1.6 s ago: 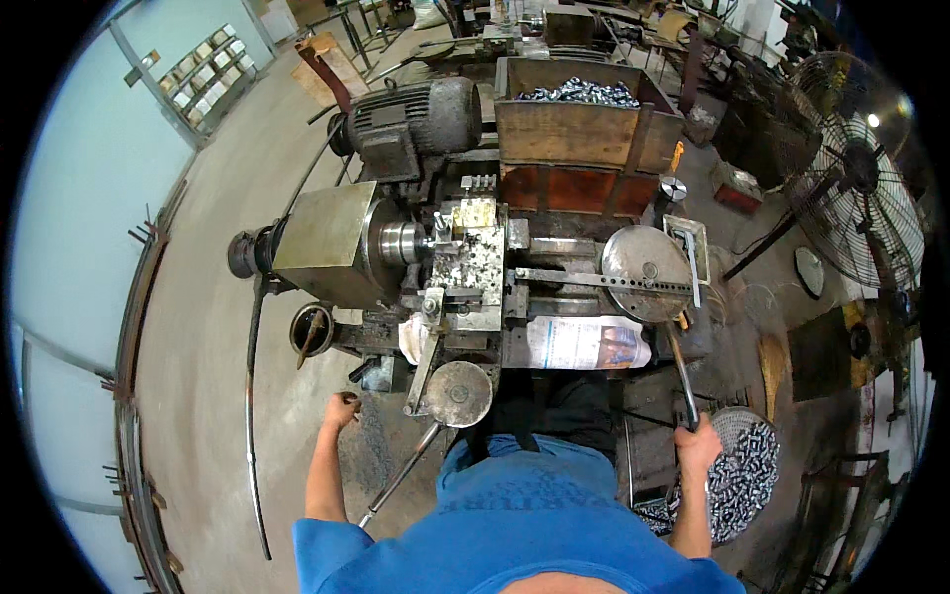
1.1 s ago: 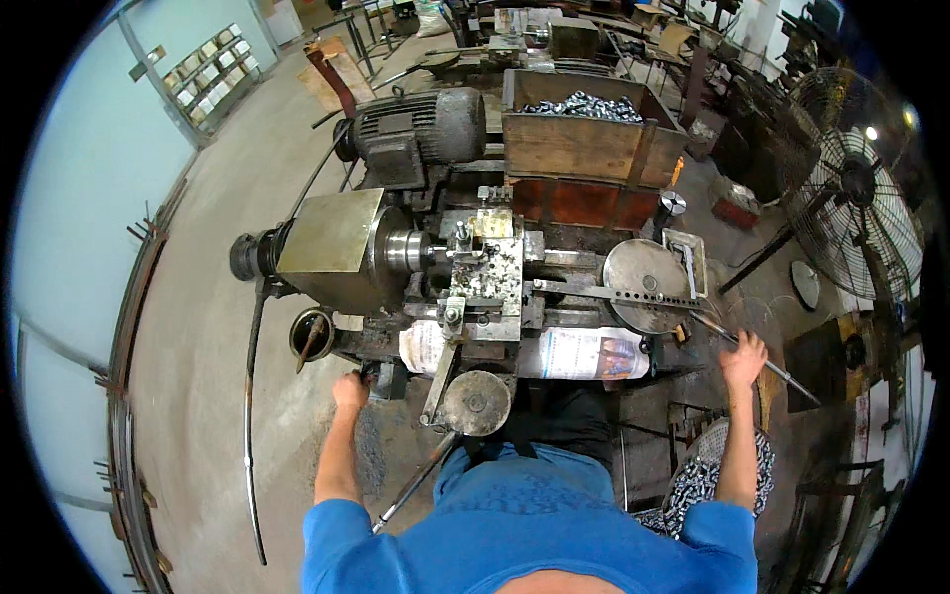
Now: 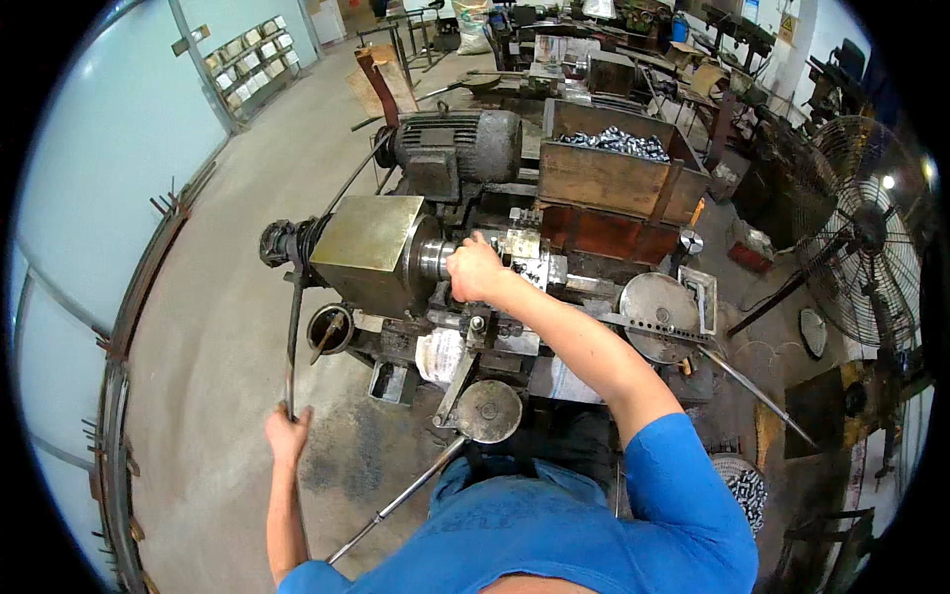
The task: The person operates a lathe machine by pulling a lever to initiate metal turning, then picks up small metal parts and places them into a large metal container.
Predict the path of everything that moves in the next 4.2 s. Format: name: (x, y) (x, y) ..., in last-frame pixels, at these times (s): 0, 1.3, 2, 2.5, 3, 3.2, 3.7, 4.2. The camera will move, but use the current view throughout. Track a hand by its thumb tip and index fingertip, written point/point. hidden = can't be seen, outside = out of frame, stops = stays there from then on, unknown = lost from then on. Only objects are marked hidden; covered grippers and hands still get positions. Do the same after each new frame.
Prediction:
small cylindrical metal part: hidden hidden hidden hidden hidden hidden (647, 390) (553, 362)
left hand: (300, 405)/(280, 408) (298, 386)/(297, 387) (286, 372)/(289, 379) (335, 333)/(334, 337) (377, 304)/(374, 305) (395, 296)/(391, 294) (441, 299)/(440, 284) (546, 364)/(547, 359)
right hand: (465, 284)/(465, 275) (447, 541)/(437, 514) (648, 492)/(656, 478) (710, 466)/(714, 467) (709, 466)/(712, 464) (708, 465)/(710, 463) (630, 431)/(638, 410) (552, 426)/(561, 418)

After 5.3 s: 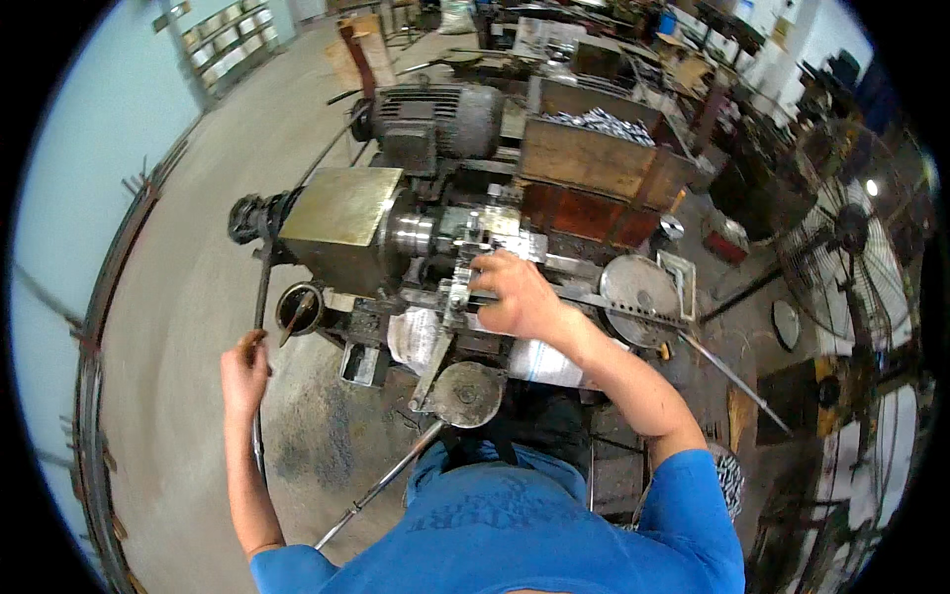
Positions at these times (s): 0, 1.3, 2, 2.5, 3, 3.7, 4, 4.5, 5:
steel feed lever on a round disc: (735, 379) (735, 379) (725, 386) (669, 437) (720, 395) (737, 374) stops
long curved steel clamp lever: (257, 364) (216, 383) (216, 383) (216, 383) (216, 383) (216, 383) (216, 383) (260, 374) (251, 347)
lathe carriage with tool post: (497, 272) (497, 272) (497, 272) (484, 272) (478, 276) (491, 270) stops
small cylindrical metal part: (475, 276) (439, 241) (439, 241) (439, 241) (439, 241) (439, 241) (435, 238) (447, 238) hidden
left hand: (265, 351)/(264, 340) (277, 366)/(266, 358) (326, 392)/(320, 381) (330, 413)/(325, 406) (350, 367)/(337, 357) (349, 378)/(339, 374) (220, 335)/(216, 331) (270, 382)/(259, 380) (262, 365)/(260, 369)
right hand: (487, 317)/(475, 294) (488, 256)/(485, 236) (723, 400)/(731, 389) (661, 458)/(676, 450) (720, 400)/(731, 388) (596, 290)/(599, 257) (449, 265)/(446, 249) (460, 246)/(465, 236) (576, 234)/(575, 198)

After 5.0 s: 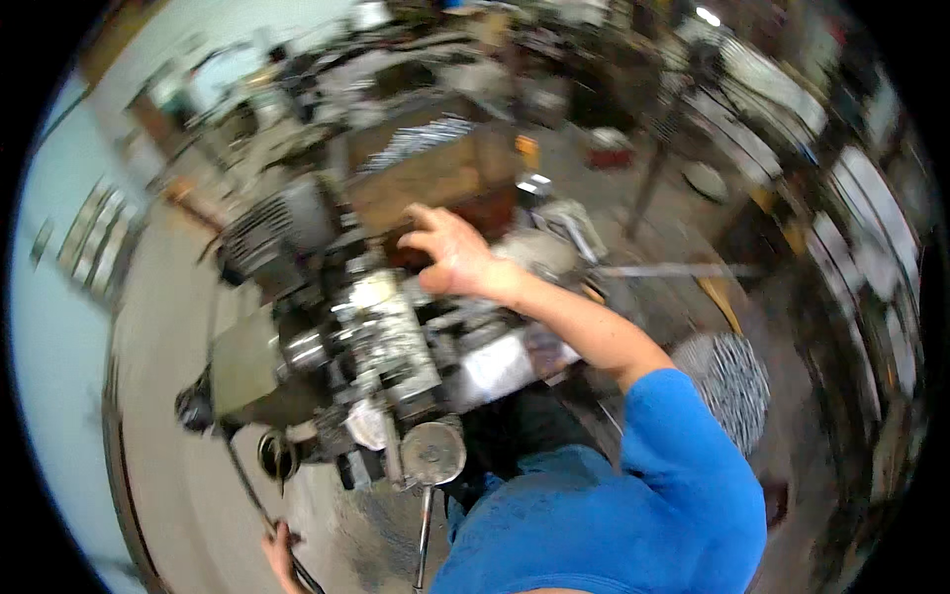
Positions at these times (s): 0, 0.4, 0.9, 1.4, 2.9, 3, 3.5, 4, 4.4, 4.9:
steel feed lever on a round disc: (675, 270) (675, 270) (675, 270) (675, 270) (675, 270) (675, 270) (675, 270) (674, 278) (655, 367) (659, 349)
long curved steel clamp lever: (264, 512) (243, 494) (270, 525) (279, 532) (253, 568) (251, 562) (262, 560) stops
small cylindrical metal part: hidden hidden hidden (691, 341) (325, 336) (330, 336) (332, 343) stops
left hand: (280, 523)/(281, 527) (282, 514)/(281, 520) (282, 520)/(284, 524) (287, 524)/(289, 527) (258, 570)/(256, 570) (253, 563)/(250, 563) (357, 490)/(348, 484) (350, 505)/(338, 497) (373, 532)/(367, 527) (353, 512)/(346, 508)
right hand: (430, 271)/(409, 241) (673, 383)/(681, 375) (700, 368)/(708, 369) (691, 340)/(688, 341) (332, 351)/(331, 342) (338, 352)/(334, 343) (515, 309)/(503, 294) (682, 293)/(683, 274) (658, 387)/(667, 374) (662, 361)/(672, 343)

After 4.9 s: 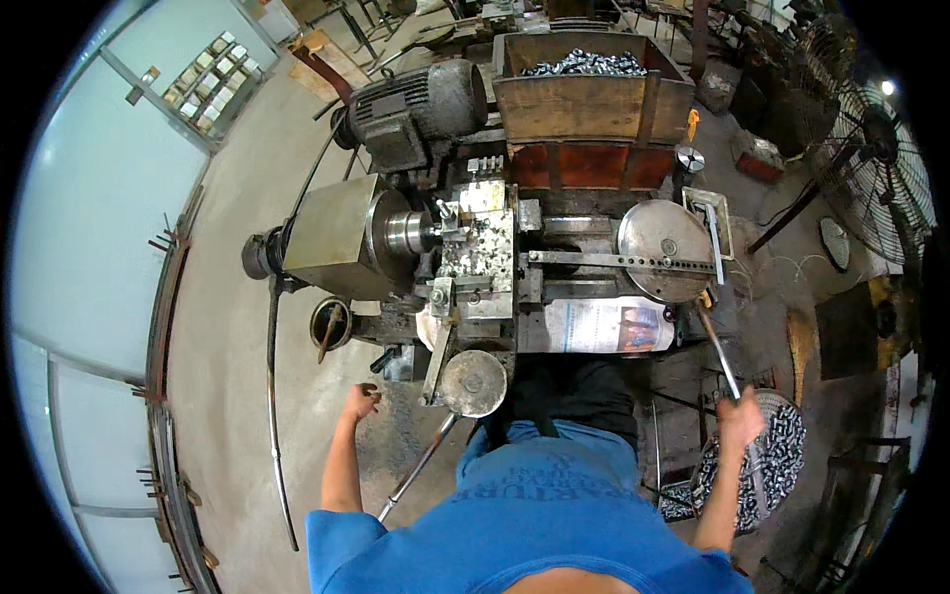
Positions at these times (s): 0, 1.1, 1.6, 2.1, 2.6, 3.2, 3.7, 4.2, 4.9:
steel feed lever on a round disc: (733, 389) (784, 320) stops
long curved steel clamp lever: (272, 408) (272, 408) (275, 396) (291, 383) (289, 346) (290, 385) (299, 388) (305, 412) (311, 411)
small cylindrical metal part: (433, 232) (433, 232) (424, 229) (468, 121) hidden hidden hidden hidden hidden
small cylindrical metal part: hidden hidden hidden hidden hidden hidden (682, 308) (441, 220) (437, 218)
left hand: (378, 394)/(374, 387) (391, 376)/(385, 374) (284, 401)/(272, 404) (308, 390)/(305, 388) (299, 383)/(302, 384) (301, 384)/(303, 386) (313, 384)/(312, 385) (322, 422)/(308, 420) (320, 423)/(311, 424)
right hand: (729, 401)/(746, 390) (607, 269)/(606, 234) (434, 256)/(434, 247) (471, 158)/(476, 138) (625, 363)/(637, 335) (744, 433)/(754, 433) (685, 343)/(682, 322) (447, 244)/(448, 234) (431, 238)/(440, 229)

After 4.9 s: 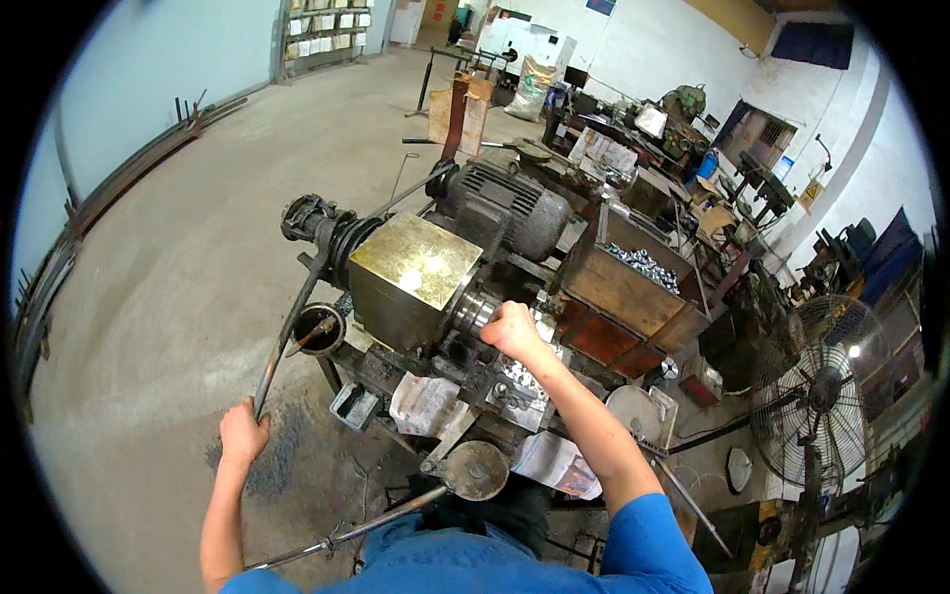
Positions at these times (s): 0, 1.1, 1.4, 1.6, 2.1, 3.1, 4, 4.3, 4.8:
steel feed lever on a round disc: (692, 502) (690, 502) (673, 516) (636, 540) (616, 538) (687, 504) stops
long curved steel clamp lever: (258, 401) (209, 362) (209, 362) (209, 362) (209, 362) (209, 362) (246, 377) (253, 364) (242, 349)
lathe carriage with tool post: (522, 380) (522, 380) (508, 364) (504, 362) (501, 361) (500, 362) (525, 369) stops
small cylindrical metal part: (494, 316) (483, 323) (483, 323) (483, 323) (483, 323) (483, 323) (482, 319) (612, 250) hidden
left hand: (259, 417)/(247, 412) (322, 397)/(324, 390) (296, 424)/(294, 415) (289, 454)/(286, 448) (312, 413)/(309, 406) (337, 417)/(328, 406) (261, 399)/(245, 395) (266, 381)/(263, 379) (254, 372)/(250, 369)
right hand: (491, 332)/(496, 327) (661, 479)/(673, 463) (667, 524)/(676, 519) (630, 554)/(647, 545) (610, 556)/(624, 553) (654, 503)/(682, 485) (490, 347)/(494, 337) (598, 295)/(603, 271) (663, 511)/(675, 500)

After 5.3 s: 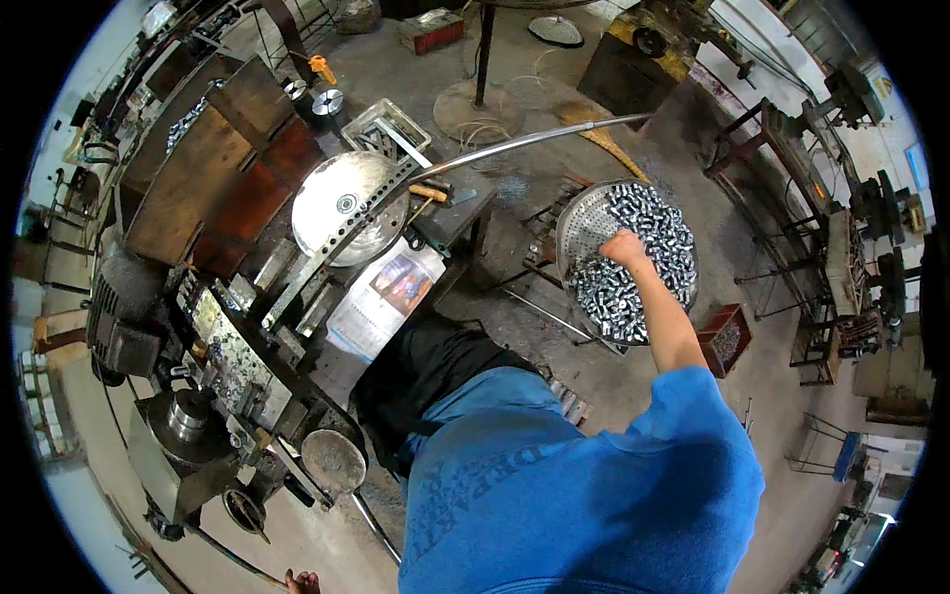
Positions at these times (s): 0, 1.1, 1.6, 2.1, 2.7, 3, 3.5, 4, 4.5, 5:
steel feed lever on a round disc: (534, 137) (534, 137) (534, 137) (534, 137) (534, 137) (543, 154) (527, 251) (549, 176) (535, 132) (483, 183)
long curved steel clamp lever: (275, 581) (297, 573) (310, 578) outside stops
lathe carriage with tool post: (240, 361) (240, 361) (240, 361) (240, 361) (240, 361) (257, 343) (245, 357) (257, 347) (269, 335) (228, 372)
left hand: (278, 565)/(282, 560) (309, 570)/(300, 576) (324, 579)/(318, 584) outside (305, 493)/(298, 489) (327, 518)/(319, 517) (340, 517)/(333, 513) (317, 511)/(308, 512) (314, 473)/(315, 483) (293, 508)/(286, 505)
right hand: (610, 251)/(616, 246) (225, 393)/(212, 383) (212, 400)/(208, 383) (203, 407)/(194, 399) (487, 164)/(471, 140) (571, 165)/(575, 154) (570, 289)/(577, 269) (567, 183)/(571, 164) (529, 143)/(531, 120) (293, 304)/(257, 282)

